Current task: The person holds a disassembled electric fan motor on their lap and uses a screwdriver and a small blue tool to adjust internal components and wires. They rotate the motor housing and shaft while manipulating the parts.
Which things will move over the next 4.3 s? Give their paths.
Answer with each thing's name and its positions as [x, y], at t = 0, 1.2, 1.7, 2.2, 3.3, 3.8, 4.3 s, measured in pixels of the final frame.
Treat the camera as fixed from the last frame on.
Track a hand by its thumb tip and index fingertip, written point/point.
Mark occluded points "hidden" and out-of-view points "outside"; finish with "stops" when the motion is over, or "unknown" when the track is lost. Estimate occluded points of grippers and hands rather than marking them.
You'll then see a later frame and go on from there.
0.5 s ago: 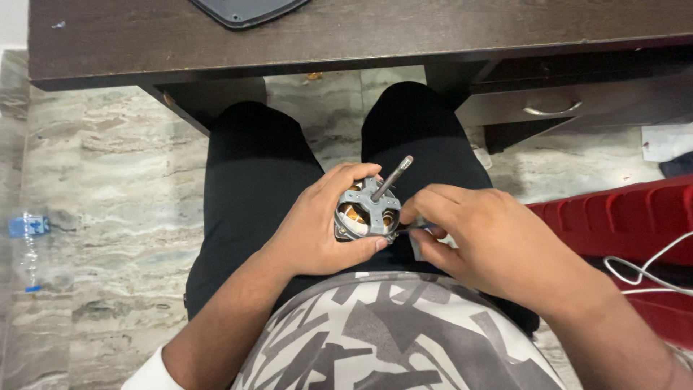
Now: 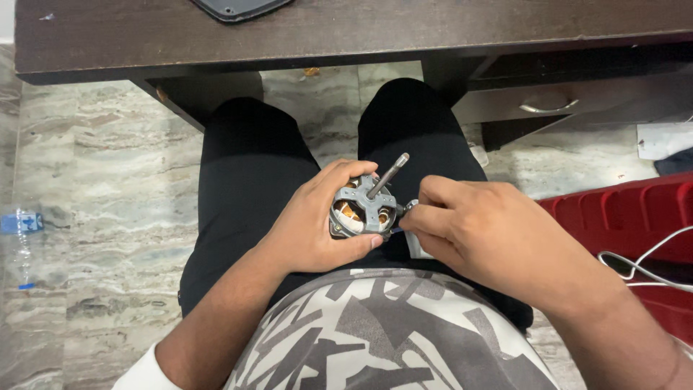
thin blue wire sleeve: [398, 229] [393, 225] [406, 224] [418, 223] [405, 187] [402, 163] hidden
left hand: [375, 244]/[374, 169] [372, 244]/[369, 170] [372, 242]/[370, 169] [369, 244]/[369, 171] [390, 192]/[383, 159] [390, 180]/[396, 154] [407, 158]/[403, 147]
right hand: [419, 243]/[405, 221] [409, 232]/[394, 205] [411, 234]/[406, 222] [395, 243]/[399, 231] [388, 197]/[388, 198] [386, 187]/[385, 190] [383, 187]/[389, 194]

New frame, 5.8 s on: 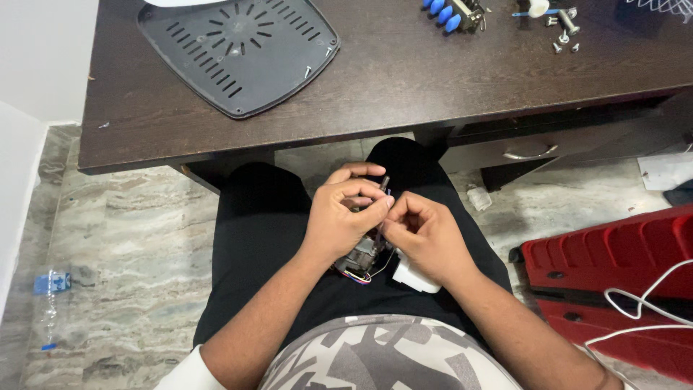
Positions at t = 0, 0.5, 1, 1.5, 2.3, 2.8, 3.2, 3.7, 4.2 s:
thin blue wire sleeve: [387, 202] [386, 200] [389, 203] [383, 217] [383, 219] [389, 213] [388, 211] [388, 208] [382, 219]
right hand: [385, 227]/[393, 230] [380, 229]/[391, 234] [382, 227]/[391, 228] [382, 226]/[378, 219] [384, 225]/[374, 218] [386, 222]/[382, 219] [386, 222]/[379, 224] [385, 225]/[384, 224] [382, 223]/[379, 226]

